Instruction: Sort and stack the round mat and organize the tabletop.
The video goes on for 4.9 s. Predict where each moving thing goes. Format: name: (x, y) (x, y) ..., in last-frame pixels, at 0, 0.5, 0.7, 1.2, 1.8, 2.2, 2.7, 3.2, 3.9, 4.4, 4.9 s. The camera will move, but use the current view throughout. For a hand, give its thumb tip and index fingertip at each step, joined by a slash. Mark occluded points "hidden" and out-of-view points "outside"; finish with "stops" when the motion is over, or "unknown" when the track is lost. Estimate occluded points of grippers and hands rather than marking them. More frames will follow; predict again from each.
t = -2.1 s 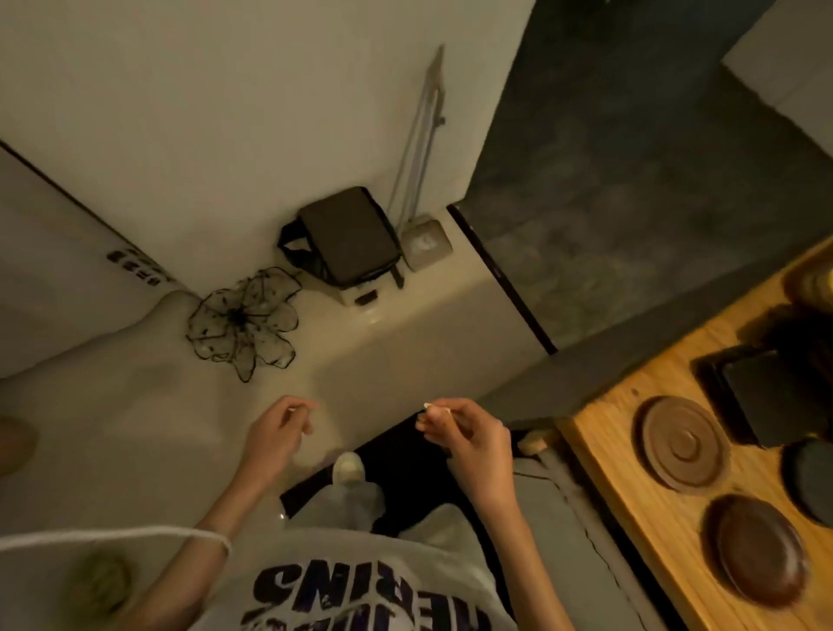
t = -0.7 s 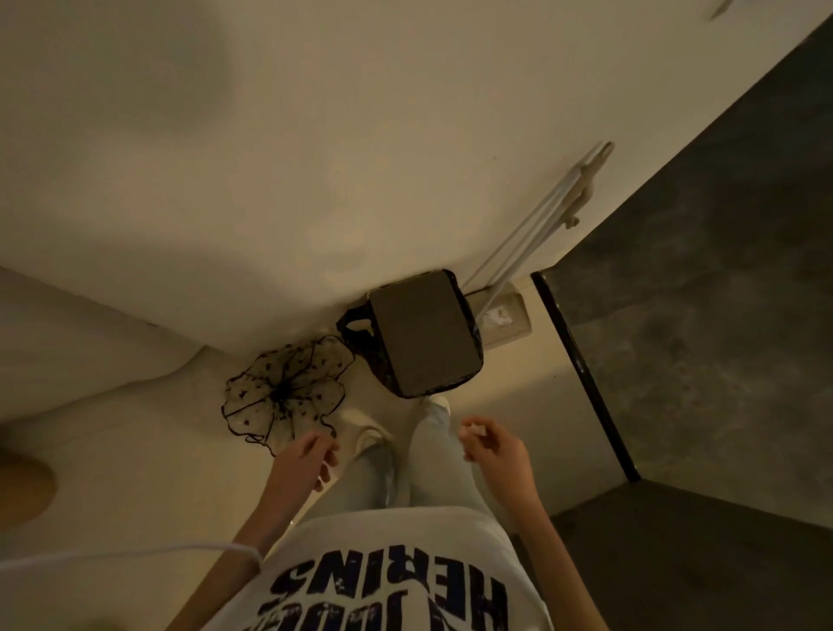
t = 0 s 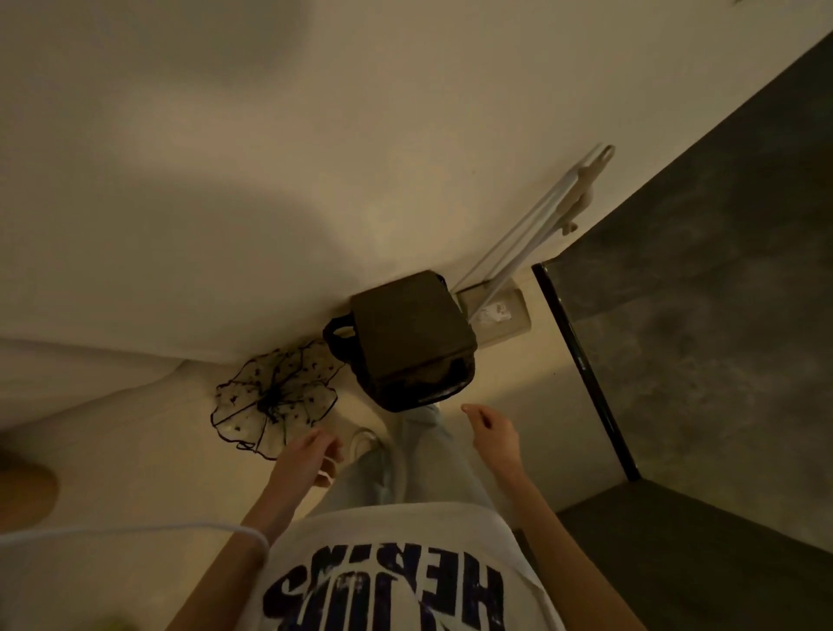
small white scrap: (430, 420) (429, 390) (429, 380) hidden hidden hidden hidden hidden hidden hidden hidden
left hand: (332, 435)/(341, 452) (360, 444)/(366, 458) (342, 483)/(348, 497) (328, 441)/(336, 457) (349, 428)/(343, 457) (450, 491)/(435, 525) outside outside unknown
right hand: (469, 412)/(457, 418) (451, 401)/(443, 404) (432, 391)/(436, 384) (436, 430)/(430, 432) (485, 534)/(475, 518) outside/(572, 630) outside outside outside outside unknown

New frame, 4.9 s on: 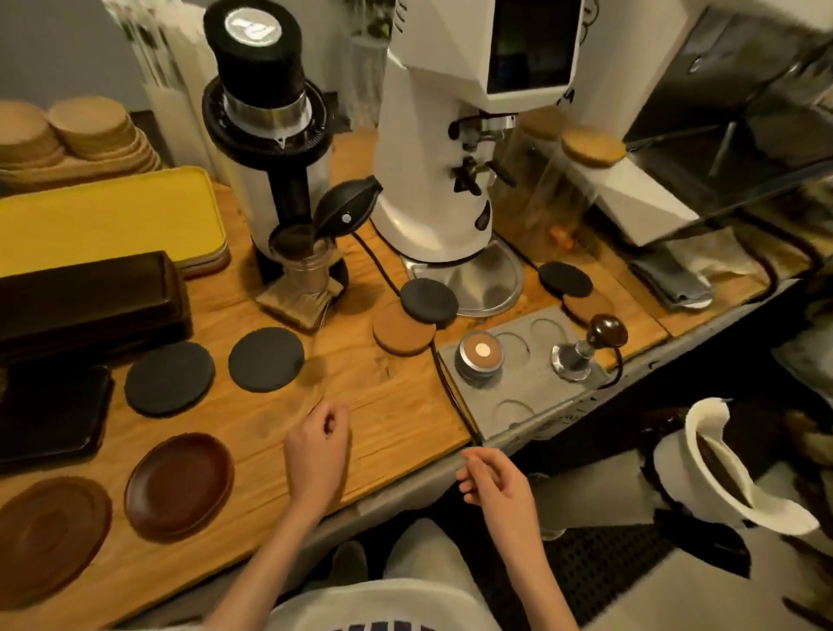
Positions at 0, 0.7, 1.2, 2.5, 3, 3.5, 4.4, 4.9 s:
black round coaster: (428, 301) (428, 301) (425, 298) (561, 271) (558, 273) (573, 256) (384, 324) (220, 367)
black round coaster: (565, 280) (565, 280) (565, 280) (565, 280) (561, 277) (574, 260) (384, 328) (221, 372)
left hand: (335, 408)/(340, 431) (328, 413)/(344, 425) (331, 402)/(341, 427) (362, 383)/(378, 402) (359, 386)/(374, 404) (358, 385)/(373, 404) (220, 445)/(250, 472) outside
right hand: (470, 459)/(457, 456) (466, 314)/(461, 301) (413, 320)/(425, 269) (543, 283)/(572, 258) (543, 290)/(567, 252) (555, 283)/(564, 228) (369, 365)/(368, 285) (192, 410)/(213, 326)

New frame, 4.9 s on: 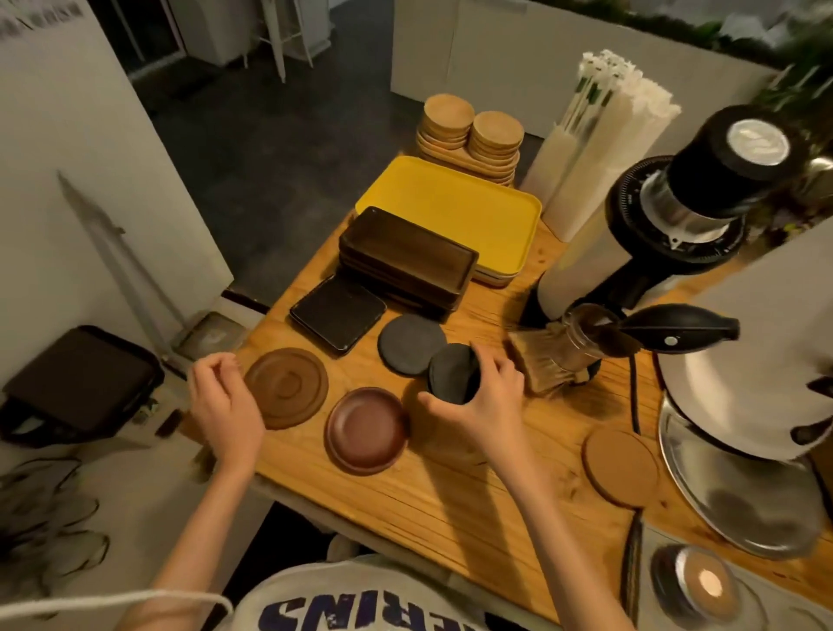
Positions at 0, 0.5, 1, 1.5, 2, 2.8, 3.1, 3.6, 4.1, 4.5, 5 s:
black round coaster: (457, 373) (408, 335) (410, 337) (412, 339) (412, 339) hidden hidden hidden hidden hidden hidden
black round coaster: (456, 379) (404, 339) (405, 340) (410, 345) (410, 345) hidden hidden hidden hidden hidden hidden
black round coaster: (483, 388) (483, 388) (483, 388) (478, 385) (461, 363) (415, 336) stops
tan round coaster: (621, 466) (621, 466) (621, 466) (621, 466) (621, 466) (621, 466) (621, 466) (621, 466) (619, 462) (607, 456) (789, 547)
left hand: (226, 364)/(237, 362) (247, 360)/(248, 343) (258, 359)/(257, 345) (257, 361)/(259, 349) (262, 362)/(260, 352) (260, 362)/(258, 352) (261, 363)/(257, 354) (258, 363)/(252, 357) (267, 363)/(255, 358) (281, 383)/(261, 358) (497, 466)/(480, 410)
right hand: (420, 390)/(474, 337) (377, 352)/(424, 305) (382, 355)/(446, 309) (447, 388)/(508, 371) (428, 370)/(485, 354) (382, 359)/(446, 316) (381, 359)/(447, 316) (418, 437)/(484, 402) (569, 462)/(662, 459) (565, 459)/(660, 451) (742, 570)/outside

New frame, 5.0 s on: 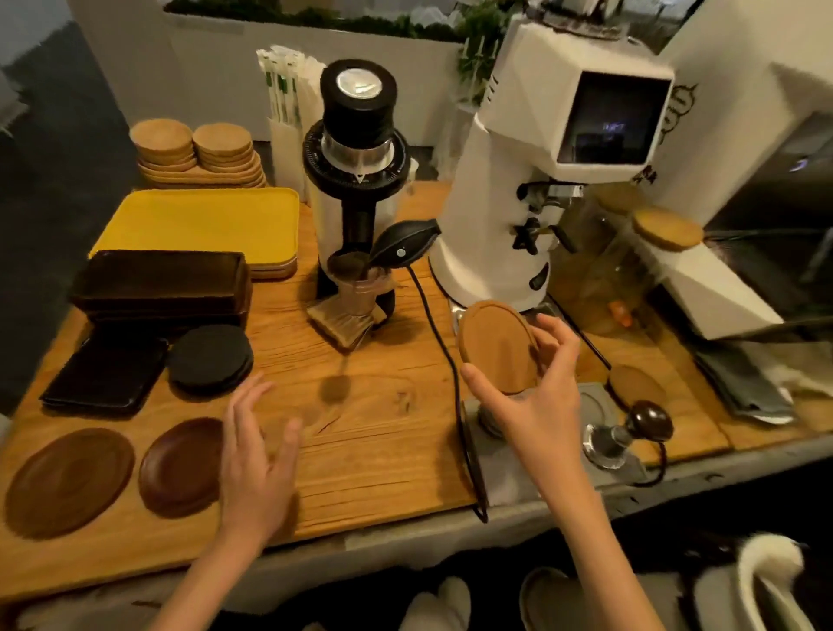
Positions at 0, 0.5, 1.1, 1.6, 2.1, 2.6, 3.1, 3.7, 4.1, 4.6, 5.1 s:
tan round coaster: (498, 347) (666, 370) (632, 385) (637, 353) (535, 344) (296, 454) (298, 454) (297, 455) (216, 450) (198, 434) (198, 435)
tan round coaster: (636, 388) (636, 388) (634, 390) (639, 358) (534, 349) (294, 460) (297, 460) (296, 461) (215, 456) (198, 440) (199, 441)
reddish-brown wooden saucer: (186, 467) (186, 467) (186, 467) (186, 467) (186, 467) (197, 465) (193, 461) (95, 476) (89, 475) (105, 469) (105, 469)
left hand: (295, 413)/(273, 380) (434, 389)/(412, 373) (435, 390)/(411, 374) (429, 396)/(410, 379) (348, 443)/(340, 416) (225, 483)/(162, 443) (211, 493)/(155, 427) (101, 501)/(42, 450) (64, 486)/(17, 437) (2, 411)/(31, 386) outside/(38, 394)
right hand: (464, 375)/(537, 313) (649, 373)/(689, 345) (614, 405)/(650, 347) (614, 374)/(654, 310) (512, 381)/(545, 290) (254, 500)/(297, 403) (253, 498)/(305, 404) (250, 499)/(301, 405) (160, 501)/(217, 398) (135, 475)/(198, 402) (138, 470)/(198, 401)

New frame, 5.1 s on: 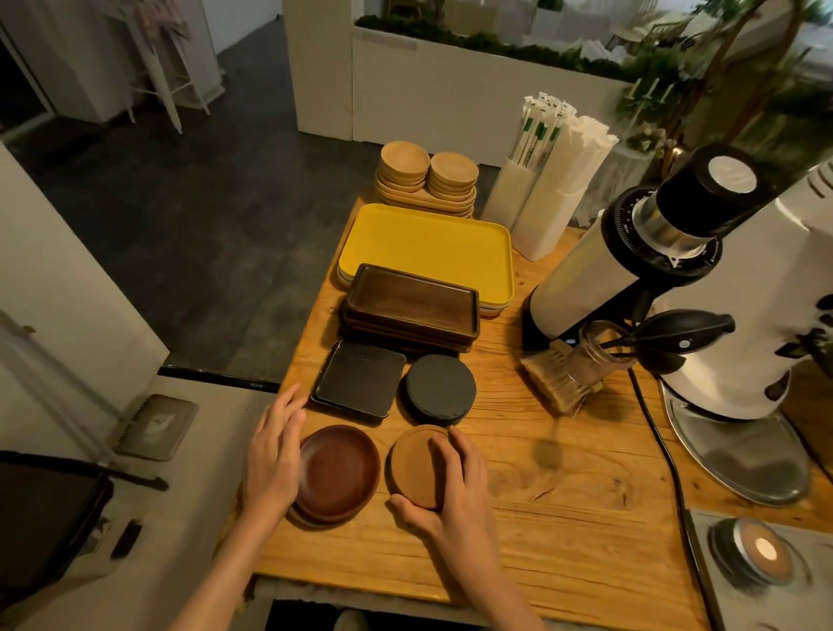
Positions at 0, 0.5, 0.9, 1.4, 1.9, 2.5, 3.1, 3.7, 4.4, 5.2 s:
round wood-topped coffee distributor: (754, 552) (754, 552) (754, 552) (754, 552) (754, 552) (761, 554) (769, 556) (773, 555) (759, 551) outside
left hand: (294, 407)/(304, 385) (293, 407)/(312, 389) (285, 406)/(305, 393) (397, 426)/(405, 406) (713, 506)/(745, 503) (780, 494)/(762, 517) (761, 490)/(750, 513) (760, 490)/(757, 519) (779, 579)/(722, 511) outside/(817, 525)
right hand: (390, 492)/(434, 434) (389, 495)/(432, 437) (400, 490)/(434, 438) (534, 518)/(551, 488) outside outside outside outside outside outside

